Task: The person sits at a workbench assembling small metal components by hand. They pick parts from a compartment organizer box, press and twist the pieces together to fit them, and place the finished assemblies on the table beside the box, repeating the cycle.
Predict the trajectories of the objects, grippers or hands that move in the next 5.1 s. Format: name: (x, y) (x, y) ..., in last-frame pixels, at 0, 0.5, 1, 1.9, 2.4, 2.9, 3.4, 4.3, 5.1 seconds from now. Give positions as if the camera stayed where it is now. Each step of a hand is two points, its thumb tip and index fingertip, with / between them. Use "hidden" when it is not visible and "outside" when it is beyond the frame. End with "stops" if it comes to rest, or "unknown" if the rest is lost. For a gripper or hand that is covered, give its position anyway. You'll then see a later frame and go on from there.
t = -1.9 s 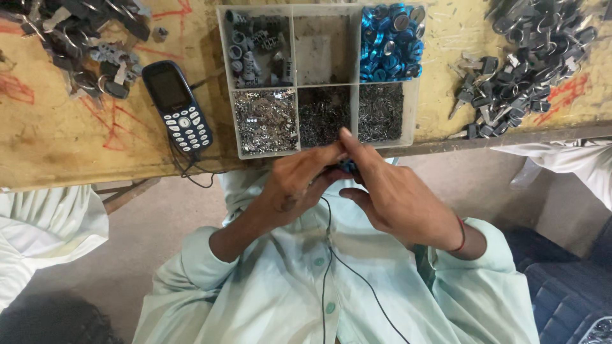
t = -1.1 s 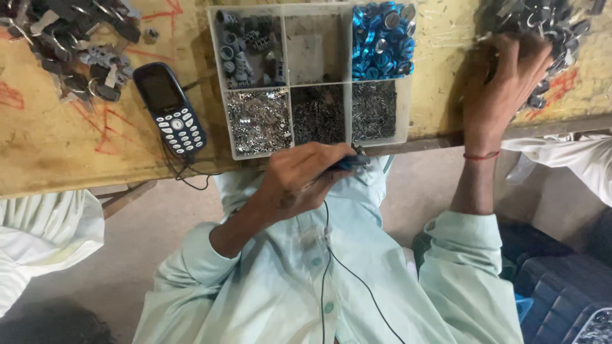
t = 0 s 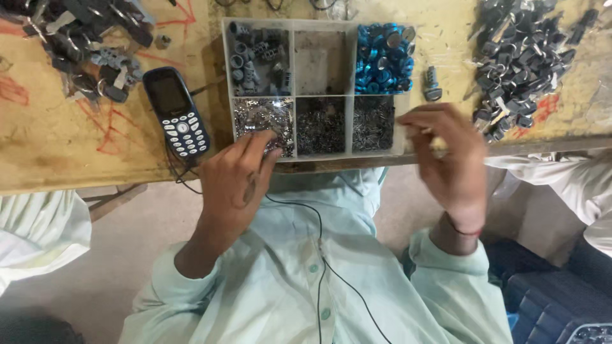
left hand: (277, 153)/(270, 140) (281, 142)/(273, 143) (330, 153)/(327, 141) (321, 158)/(326, 152) (319, 146)/(323, 141) (315, 141)/(320, 128) (316, 145)/(318, 135) (323, 158)/(324, 147) (325, 166)/(327, 153)
right hand: (404, 128)/(394, 112) (332, 138)/(333, 130) (348, 147)/(342, 150) (337, 155)/(327, 134) (337, 138)/(339, 134) (338, 136)/(333, 139) (336, 142)/(333, 143) (343, 154)/(335, 155) (344, 157)/(341, 158)

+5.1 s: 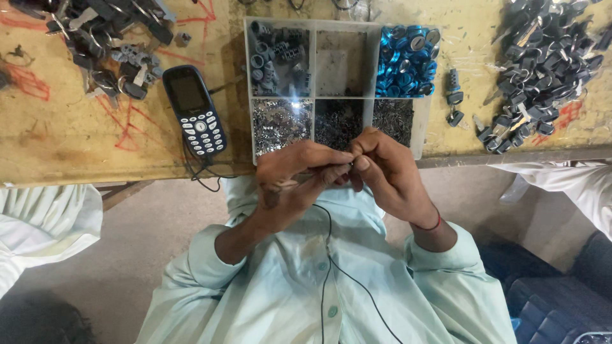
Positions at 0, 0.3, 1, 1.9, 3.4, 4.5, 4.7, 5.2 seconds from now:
grey lock cylinder: hidden hidden hidden hidden hidden hidden (363, 150) (353, 167)
left hand: (342, 169)/(345, 157) (342, 165)/(340, 154) (343, 168)/(351, 155) (339, 162)/(341, 155) (322, 183)/(328, 170) (333, 172)/(339, 168) (334, 183)/(340, 182) (345, 172)/(338, 174)
right hand: (360, 159)/(356, 161) (355, 155)/(361, 146) (361, 155)/(351, 162) (391, 135)/(392, 130) (348, 174)/(353, 159) (359, 151)/(356, 135) (357, 161)/(357, 141) (365, 165)/(357, 158)

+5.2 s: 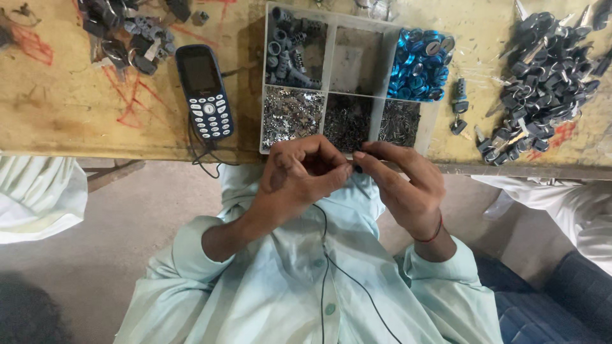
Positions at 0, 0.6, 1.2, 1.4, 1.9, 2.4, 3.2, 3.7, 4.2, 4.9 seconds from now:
black keys on ring with blue-capped lock cylinder: (460, 106) (460, 106) (460, 106) (460, 106) (460, 106) (460, 106) (460, 106) (462, 116) (381, 152) (377, 151)
grey lock cylinder: (358, 164) (362, 152) (364, 156) (362, 155) (352, 150) (361, 163) (365, 164) (370, 187) (362, 172) (363, 164)
blue metal cap: hidden hidden hidden (369, 69) (369, 118) (369, 165) (374, 178) (377, 188) (373, 178) (368, 165)
left hand: (349, 168)/(342, 171) (360, 174)/(357, 151) (347, 173)/(363, 159) (339, 172)/(357, 161) (338, 163)/(349, 155) (347, 175)/(359, 165) (358, 182)/(371, 166) (372, 194)/(379, 177) (352, 175)/(360, 160) (357, 171)/(360, 153)
right hand: (368, 164)/(363, 156) (367, 164)/(371, 141) (408, 132)/(406, 123) (396, 154)/(392, 144) (378, 66)/(384, 64) (378, 173)/(372, 157) (366, 178)/(373, 162) (462, 137)/(481, 129) (376, 176)/(408, 171) (358, 170)/(387, 157)

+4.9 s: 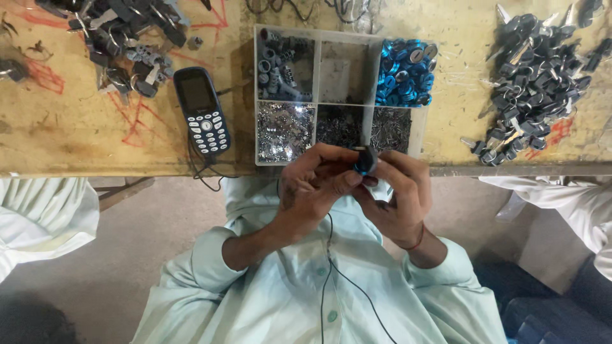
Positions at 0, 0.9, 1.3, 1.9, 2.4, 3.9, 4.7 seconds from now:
black keys on ring with blue-capped lock cylinder: (367, 158) (347, 154) (343, 150) (335, 134) (341, 127) hidden hidden
grey lock cylinder: (358, 171) hidden hidden hidden (336, 156) hidden hidden
blue metal cap: (362, 172) hidden hidden (338, 146) (346, 147) hidden hidden
left hand: (351, 178)/(354, 160) (342, 181)/(338, 167) (343, 182)/(323, 156) (335, 161)/(315, 140) (345, 161)/(316, 120) (296, 143)/(290, 137) (341, 169)/(351, 162)
right hand: (354, 177)/(380, 163) (338, 184)/(357, 169) (345, 177)/(353, 165) (337, 163)/(346, 152) (351, 165)/(367, 132) (341, 144)/(343, 134) (359, 170)/(356, 169)

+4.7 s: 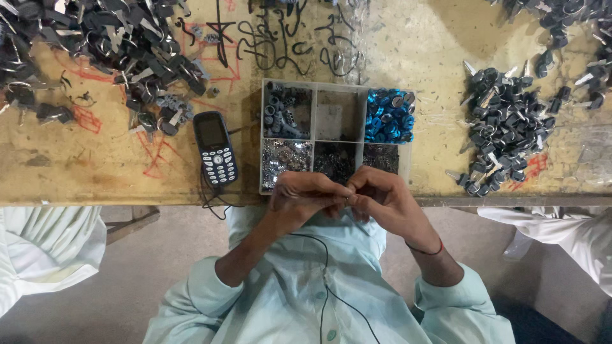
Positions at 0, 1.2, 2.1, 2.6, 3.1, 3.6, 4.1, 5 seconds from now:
left hand: (338, 198)/(346, 192) (335, 188)/(337, 185) (344, 188)/(350, 187) (340, 197)/(342, 193) (341, 197)/(341, 192) (328, 196)/(333, 196) (329, 194)/(333, 191) (315, 189)/(318, 186)
right hand: (354, 199)/(352, 198) (381, 182)/(385, 177) (355, 196)/(358, 192) (355, 198)/(356, 197) (360, 197)/(365, 186) (295, 116)/(287, 101) (296, 109)/(296, 101) (317, 134)/(320, 123)

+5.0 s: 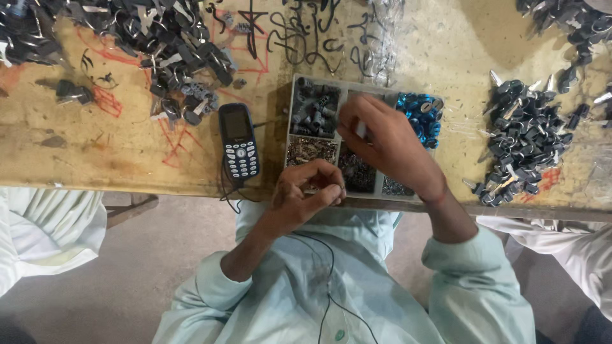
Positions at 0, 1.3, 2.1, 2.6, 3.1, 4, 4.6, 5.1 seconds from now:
grey lock cylinder: hidden (357, 193) (362, 197) (366, 196) (354, 205) (362, 203) (359, 205) (361, 212)
blue metal cap: hidden hidden hidden (406, 176) (394, 185) (369, 204) (369, 208) (368, 212)
black-headed keys on ring: hidden hidden hidden hidden hidden (434, 193) (440, 217) (379, 213)
left hand: (334, 189)/(337, 186) (351, 197)/(346, 194) (357, 205)/(360, 189) (351, 210)/(366, 201) (357, 215)/(366, 194) (360, 204)/(371, 192) (361, 210)/(370, 194) (363, 215)/(370, 198)
right hand: (341, 134)/(346, 123) (376, 199)/(366, 188) (367, 201)/(372, 185) (407, 179)/(406, 171) (358, 203)/(361, 197) (433, 196)/(436, 191) (458, 204)/(459, 204) (382, 217)/(387, 199)

